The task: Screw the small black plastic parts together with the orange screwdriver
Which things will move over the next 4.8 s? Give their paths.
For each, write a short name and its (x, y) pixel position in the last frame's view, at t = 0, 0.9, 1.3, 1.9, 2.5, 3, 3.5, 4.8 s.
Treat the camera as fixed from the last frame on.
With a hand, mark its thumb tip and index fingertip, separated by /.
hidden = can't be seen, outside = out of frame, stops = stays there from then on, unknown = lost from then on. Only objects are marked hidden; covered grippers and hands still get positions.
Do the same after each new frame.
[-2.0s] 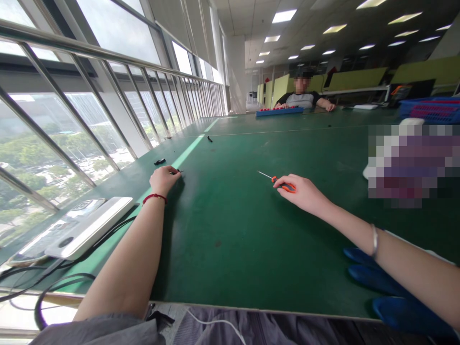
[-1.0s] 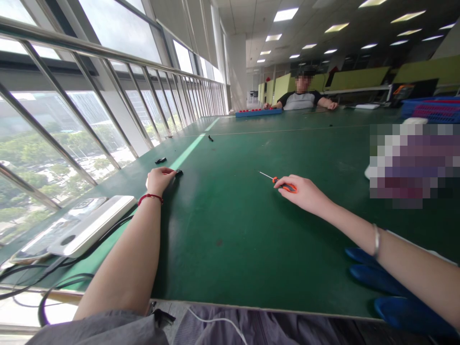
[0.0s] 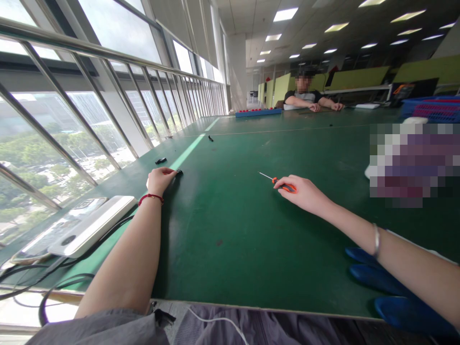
orange and black screwdriver: (282, 184) (282, 184) (282, 185) (284, 179) (287, 180) (295, 178) (295, 182) (295, 174)
small black plastic part: (178, 172) (178, 173) (179, 173) (189, 165) (267, 186) (260, 183) stops
left hand: (177, 173)/(175, 173) (177, 174)/(176, 173) (178, 174)/(178, 173) (190, 167)/(190, 166) (267, 190)/(270, 188) (260, 185)/(263, 183) stops
right hand: (281, 192)/(275, 191) (280, 192)/(275, 190) (279, 192)/(274, 190) (278, 191)/(276, 182) (281, 184)/(278, 183) (287, 176)/(293, 178) (288, 179)/(295, 185) (290, 179)/(295, 167)

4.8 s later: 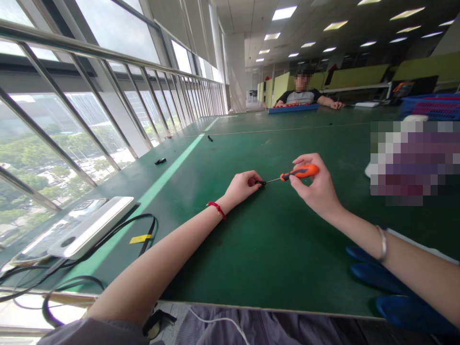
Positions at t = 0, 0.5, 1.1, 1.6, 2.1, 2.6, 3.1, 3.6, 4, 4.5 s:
right hand: (290, 178)/(295, 167) (289, 178)/(294, 163) (286, 177)/(288, 175) (284, 178)/(288, 182) (284, 178)/(287, 180) (286, 178)/(288, 174) (286, 178)/(287, 172) (287, 179)/(292, 164) (287, 178)/(290, 168) (287, 178)/(291, 164)

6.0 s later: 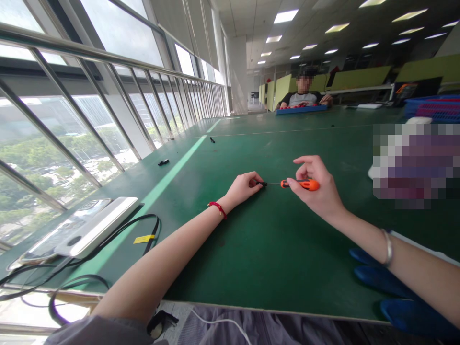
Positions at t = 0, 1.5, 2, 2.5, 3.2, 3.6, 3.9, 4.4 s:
right hand: (288, 181)/(292, 169) (286, 180)/(289, 180) (287, 180)/(290, 178) (289, 178)/(291, 173) (286, 181)/(289, 178) (287, 181)/(290, 172) stops

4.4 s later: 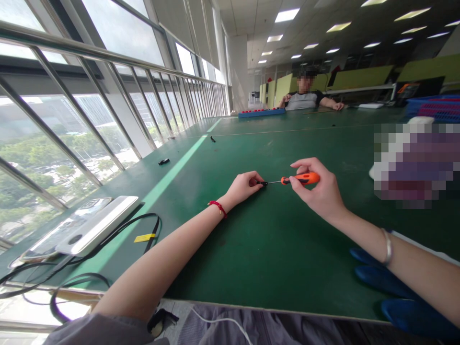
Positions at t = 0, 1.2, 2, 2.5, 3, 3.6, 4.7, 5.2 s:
right hand: (291, 180)/(293, 172) (288, 178)/(289, 181) (288, 178)/(292, 169) (287, 180)/(290, 175) (287, 180)/(288, 177) (290, 179)/(292, 170) (286, 181)/(289, 177) (286, 181)/(289, 180)

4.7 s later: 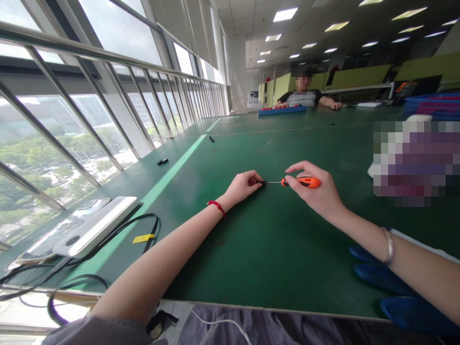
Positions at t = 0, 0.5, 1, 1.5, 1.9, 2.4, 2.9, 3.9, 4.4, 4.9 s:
orange and black screwdriver: (295, 182) (294, 182) (294, 176) (294, 175) (294, 178) (295, 180) (293, 174) (296, 180) (273, 158) (278, 157)
right hand: (285, 180)/(288, 176) (285, 180)/(287, 179) (289, 177)/(291, 169) (288, 178)/(292, 164) (288, 179)/(292, 163) (288, 179)/(289, 171) (289, 178)/(292, 164) (289, 172)/(293, 168) (269, 150)/(274, 152) (272, 147)/(277, 152)

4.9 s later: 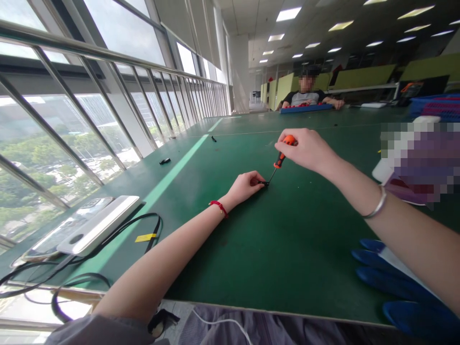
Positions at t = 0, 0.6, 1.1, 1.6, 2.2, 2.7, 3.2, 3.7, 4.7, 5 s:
right hand: (276, 147)/(281, 153) (283, 152)/(284, 151) (283, 155)/(283, 151) (278, 151)/(281, 157) (277, 152)/(279, 158) (276, 152)/(280, 157) (276, 146)/(278, 152) (279, 153)/(275, 143) (274, 151)/(276, 151) (278, 155)/(274, 148)

